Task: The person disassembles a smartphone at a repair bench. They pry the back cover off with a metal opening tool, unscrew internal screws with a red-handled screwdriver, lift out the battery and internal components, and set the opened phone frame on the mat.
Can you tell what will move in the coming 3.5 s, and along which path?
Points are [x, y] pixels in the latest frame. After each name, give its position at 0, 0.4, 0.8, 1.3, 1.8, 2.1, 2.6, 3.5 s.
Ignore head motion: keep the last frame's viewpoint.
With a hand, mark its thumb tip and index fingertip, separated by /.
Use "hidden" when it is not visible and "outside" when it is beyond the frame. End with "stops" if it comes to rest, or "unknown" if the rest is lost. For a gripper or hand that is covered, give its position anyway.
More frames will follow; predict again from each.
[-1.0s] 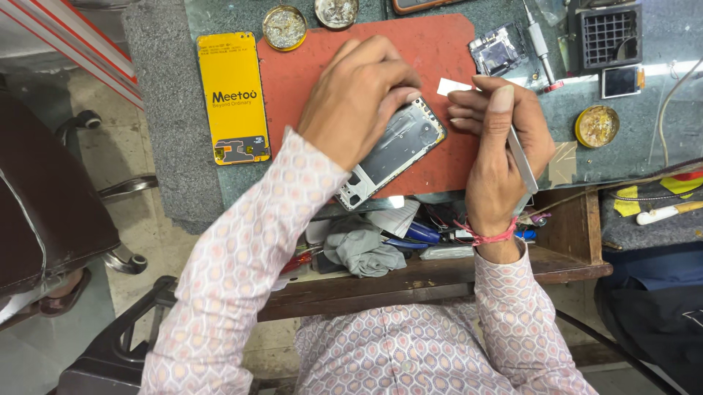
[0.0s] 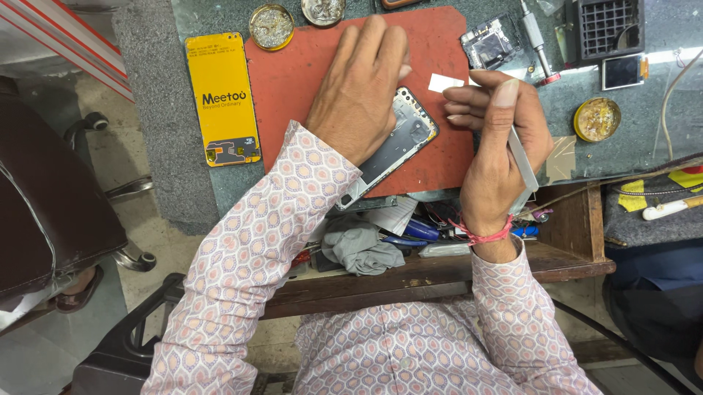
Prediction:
opened smartphone frame: [387, 148] [387, 148] [387, 148] [361, 122] [354, 144] [356, 140] [363, 155] [333, 161]
metal tweezers: [515, 146] [524, 146] [522, 142] [525, 154] [539, 150] [529, 144] [530, 145] [510, 178]
left hand: [396, 75]/[395, 59] [375, 48]/[371, 4] [400, 151]/[375, 80] [347, 133]/[335, 121] [322, 140]/[338, 104] [320, 134]/[335, 95] [340, 137]/[358, 108] [259, 215]/[256, 181]
right hand: [511, 87]/[474, 83] [523, 89]/[483, 81] [515, 89]/[503, 84] [511, 121]/[507, 105] [522, 127]/[488, 119] [514, 125]/[480, 114] [522, 122]/[473, 116] [498, 171]/[500, 153]

